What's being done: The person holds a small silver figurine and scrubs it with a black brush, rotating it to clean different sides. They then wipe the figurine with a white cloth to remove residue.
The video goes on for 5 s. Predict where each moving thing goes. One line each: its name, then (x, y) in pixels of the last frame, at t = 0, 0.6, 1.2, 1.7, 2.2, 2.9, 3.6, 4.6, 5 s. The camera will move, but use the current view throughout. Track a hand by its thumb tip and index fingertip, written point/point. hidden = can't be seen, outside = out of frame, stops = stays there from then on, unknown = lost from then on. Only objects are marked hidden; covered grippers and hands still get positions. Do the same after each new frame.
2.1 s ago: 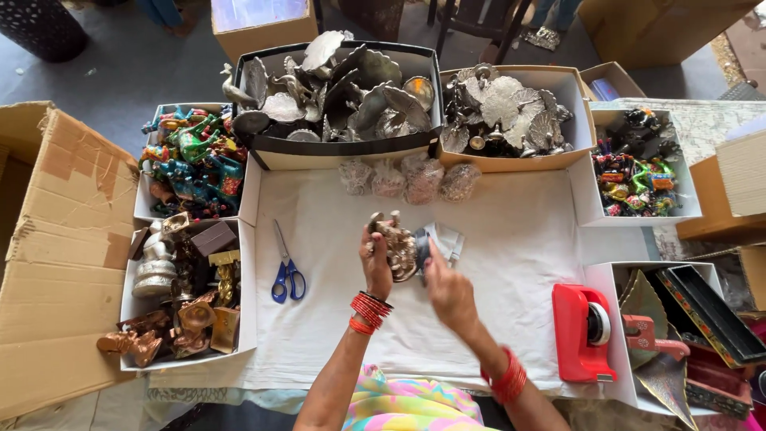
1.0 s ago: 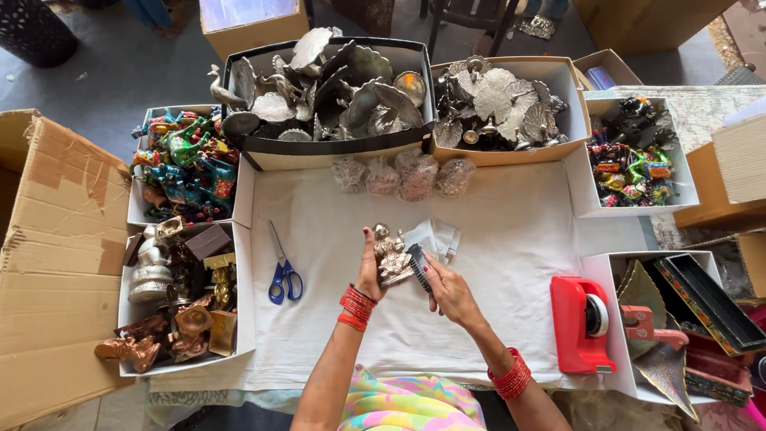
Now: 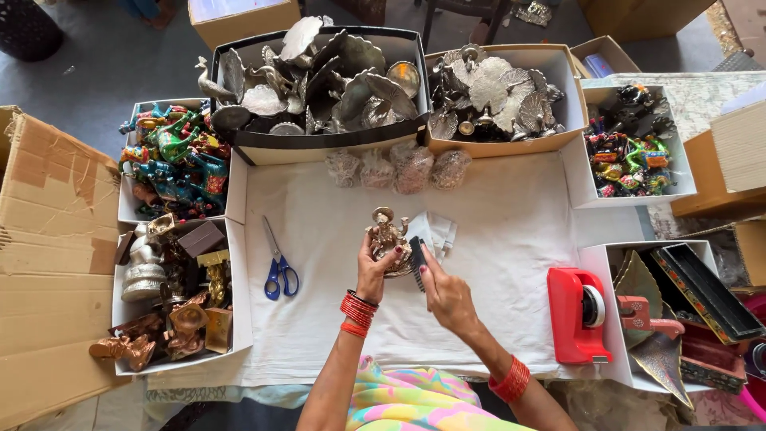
small silver figurine: (387, 241) (398, 251) (396, 248) (399, 249) (391, 246) (401, 259) (381, 243) (373, 244) (374, 243)
black brush: (418, 260) (418, 245) (418, 237) (418, 242) (414, 259) (409, 232) (404, 257) stops
left hand: (397, 248)/(385, 226) (390, 244)/(390, 233) (389, 244)/(387, 234) (397, 247)/(392, 233) (391, 245)/(381, 229) (396, 249)/(387, 233) (389, 249)/(376, 231) (384, 250)/(364, 235) (387, 250)/(368, 238)
right hand: (425, 267)/(424, 243) (424, 251)/(424, 232) (424, 248)/(427, 226) (425, 249)/(426, 229) (420, 268)/(426, 241) (425, 245)/(420, 230) (409, 273)/(414, 244) (399, 272)/(413, 243) (401, 275)/(412, 244)

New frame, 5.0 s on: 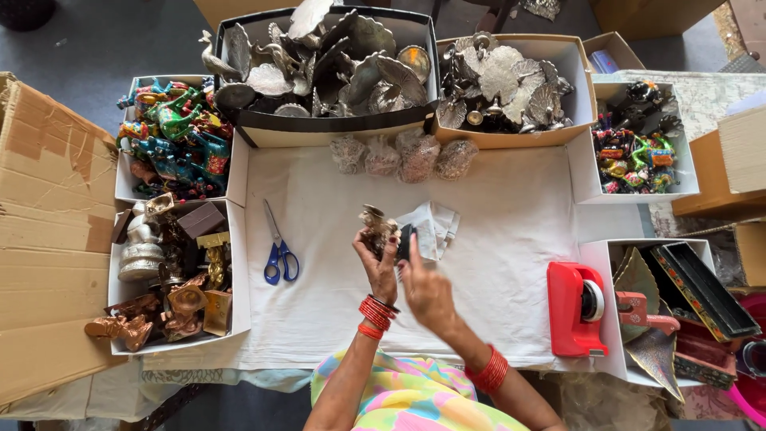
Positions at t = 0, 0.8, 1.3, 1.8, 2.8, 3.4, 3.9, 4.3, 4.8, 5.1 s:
small silver figurine: (378, 232) (392, 241) (400, 244) (397, 247) (387, 232) (383, 218) (382, 212) (375, 223) (375, 214) (379, 218)
black brush: (406, 243) (413, 234) (446, 240) (420, 241) (414, 253) (421, 225) (409, 242) (405, 243) (404, 245) (412, 230)
left hand: (391, 240)/(372, 227) (381, 241)/(379, 228) (375, 239)/(397, 231) (374, 237)/(395, 233) (371, 230)/(382, 222) (369, 217)/(379, 206) (372, 213)/(378, 197) (357, 210)/(377, 203) (366, 213)/(374, 198) (365, 212)/(373, 204)
right hand: (404, 266)/(416, 235) (426, 228)/(421, 215) (446, 260)/(471, 230) (433, 261)/(436, 228) (433, 272)/(425, 242) (443, 229)/(423, 210) (423, 255)/(412, 232) (420, 263)/(417, 226) (416, 259)/(405, 235) (419, 250)/(418, 219)

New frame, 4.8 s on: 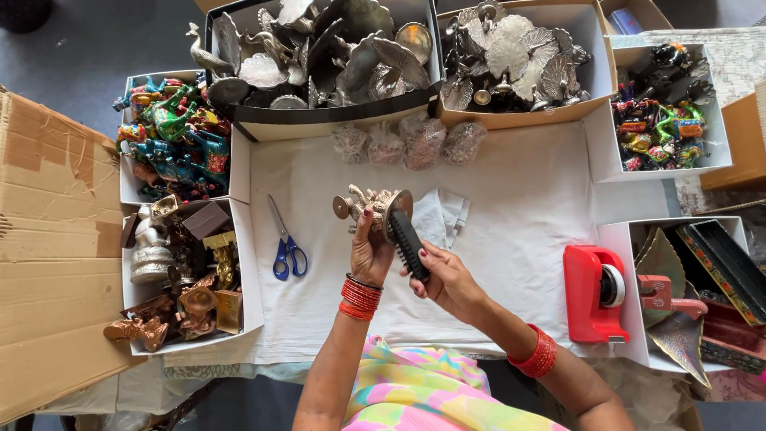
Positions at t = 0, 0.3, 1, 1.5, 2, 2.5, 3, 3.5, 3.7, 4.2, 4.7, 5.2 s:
small silver figurine: (377, 212) (381, 216) (381, 213) (376, 218) (379, 211) (385, 211) (399, 219) stops
black brush: (407, 244) (415, 228) (417, 228) (407, 239) (404, 237) (414, 230) (404, 236) (406, 231) (423, 204) (427, 202) (428, 210) (429, 218)
left hand: (367, 212)/(375, 195) (365, 211)/(374, 202) (367, 214)/(380, 197) (369, 228)/(369, 203) (372, 215)/(382, 193) (378, 216)/(387, 203) (379, 219)/(397, 210) (387, 213)/(400, 209) (389, 209)/(406, 207) (387, 210)/(404, 205) (385, 210)/(399, 206) (383, 211)/(393, 207)
right hand: (420, 259)/(409, 233) (423, 248)/(420, 217) (417, 257)/(417, 219) (417, 259)/(419, 223) (414, 259)/(412, 227) (427, 243)/(419, 221) (416, 252)/(422, 219) (417, 244)/(424, 209) (427, 233)/(431, 199) (429, 232)/(437, 195) (429, 238)/(436, 204) (430, 242)/(436, 208)

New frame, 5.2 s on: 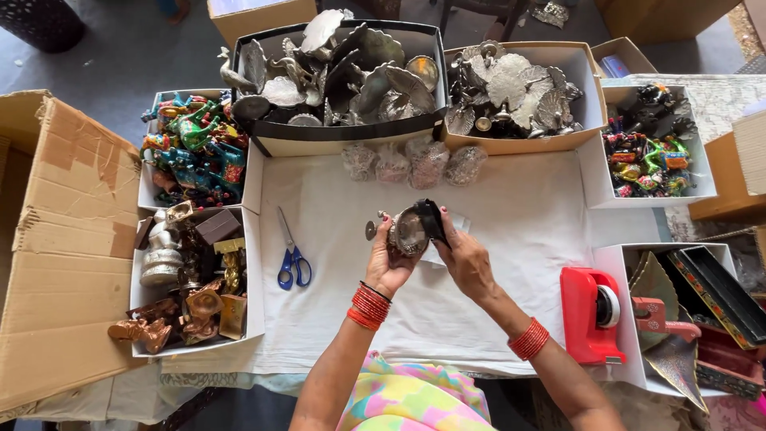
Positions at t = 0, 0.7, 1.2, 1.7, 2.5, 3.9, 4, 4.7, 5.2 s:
small silver figurine: (403, 232) (405, 229) (406, 240) (364, 260) (369, 248) (392, 274) (401, 272) (414, 261) (411, 249)
black brush: (432, 223) (395, 243) (447, 207) (518, 235) (518, 243) stops
white wiping cloth: (451, 233) (451, 233) (451, 233) (451, 233) (419, 194) (393, 219) (397, 212) (392, 199) (349, 192)
left hand: (387, 219)/(397, 217) (385, 219)/(403, 220) (390, 224)/(396, 223) (375, 255)/(364, 247) (353, 239)/(374, 234) (375, 251)/(389, 237) (381, 247)/(396, 236) (403, 246)/(413, 235) (391, 235)/(406, 231)
right hand: (432, 249)/(438, 215) (417, 253)/(417, 220) (450, 220)/(462, 190) (492, 249)/(513, 227) (449, 227)/(450, 223) (404, 256)/(385, 243) (413, 246)/(392, 233) (428, 231)/(416, 216) (450, 236)/(446, 219)

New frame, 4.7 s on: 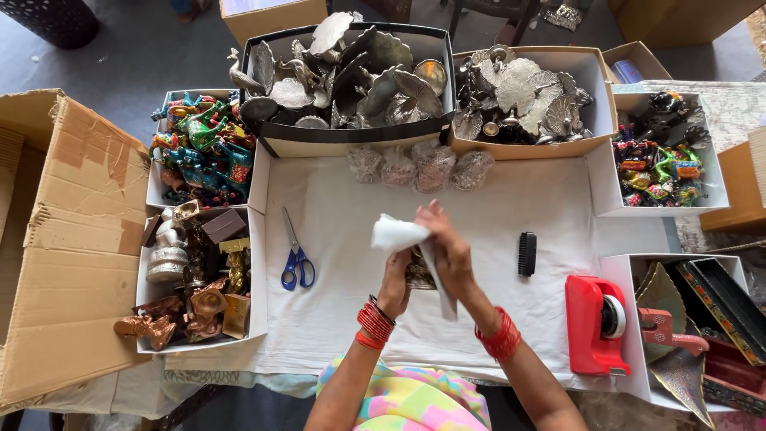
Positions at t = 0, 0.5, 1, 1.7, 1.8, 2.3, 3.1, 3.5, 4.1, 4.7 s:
small silver figurine: (418, 266) (415, 254) (415, 263) (405, 247) (405, 244) (410, 207) (407, 215) (400, 230) (405, 248) (412, 249)
white wiping cloth: (405, 236) (420, 220) (393, 227) (374, 198) (381, 193) (389, 225) (375, 267) (392, 267) (412, 271) (419, 305)
left hand: (407, 250)/(418, 239) (395, 239)/(410, 235) (400, 242)/(414, 236) (393, 223)/(408, 216) (390, 221)/(403, 206) (382, 214)/(397, 208) (389, 239)/(404, 229) (370, 226)/(413, 228) (391, 231)/(411, 230) (401, 236)/(410, 230)
right hand: (433, 237)/(421, 221) (455, 242)/(452, 226) (430, 253)/(415, 237) (420, 233)/(407, 215) (428, 231)/(416, 211) (435, 259)/(413, 244) (415, 270)/(394, 262) (432, 270)/(409, 253) (439, 261)/(426, 250) (436, 258)/(430, 235)

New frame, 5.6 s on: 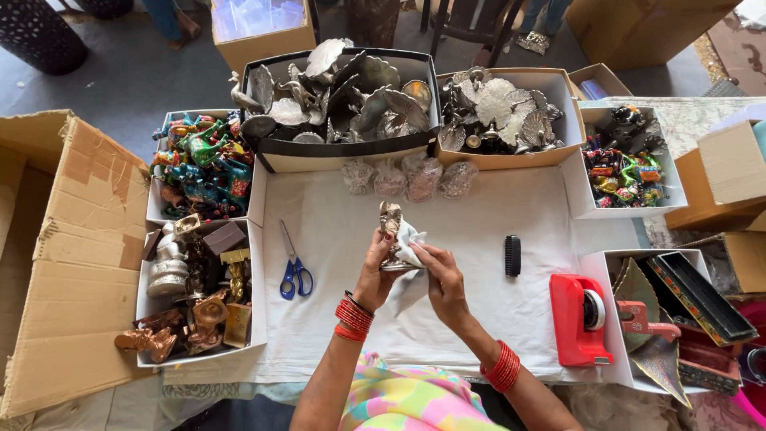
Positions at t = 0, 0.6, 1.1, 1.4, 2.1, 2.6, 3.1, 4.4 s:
small silver figurine: (391, 238) (385, 226) (383, 231) (390, 246) (387, 246) (380, 239) (390, 257) (401, 274)
white wiping cloth: (408, 255) (402, 258) (397, 259) (414, 254) (413, 254) (390, 258) (394, 266) (416, 231)
left hand: (386, 236)/(397, 229) (383, 238)/(384, 222) (356, 233)/(392, 228) (379, 240)/(397, 226) (375, 241)/(392, 223) (352, 240)/(391, 229) (364, 240)/(392, 246) (379, 242)/(401, 259)
right hand: (428, 268)/(415, 247) (420, 271)/(401, 257) (417, 273)/(398, 256) (429, 276)/(417, 254) (432, 272)/(417, 250) (402, 273)/(388, 267) (410, 282)/(402, 268) (412, 261)/(397, 238)

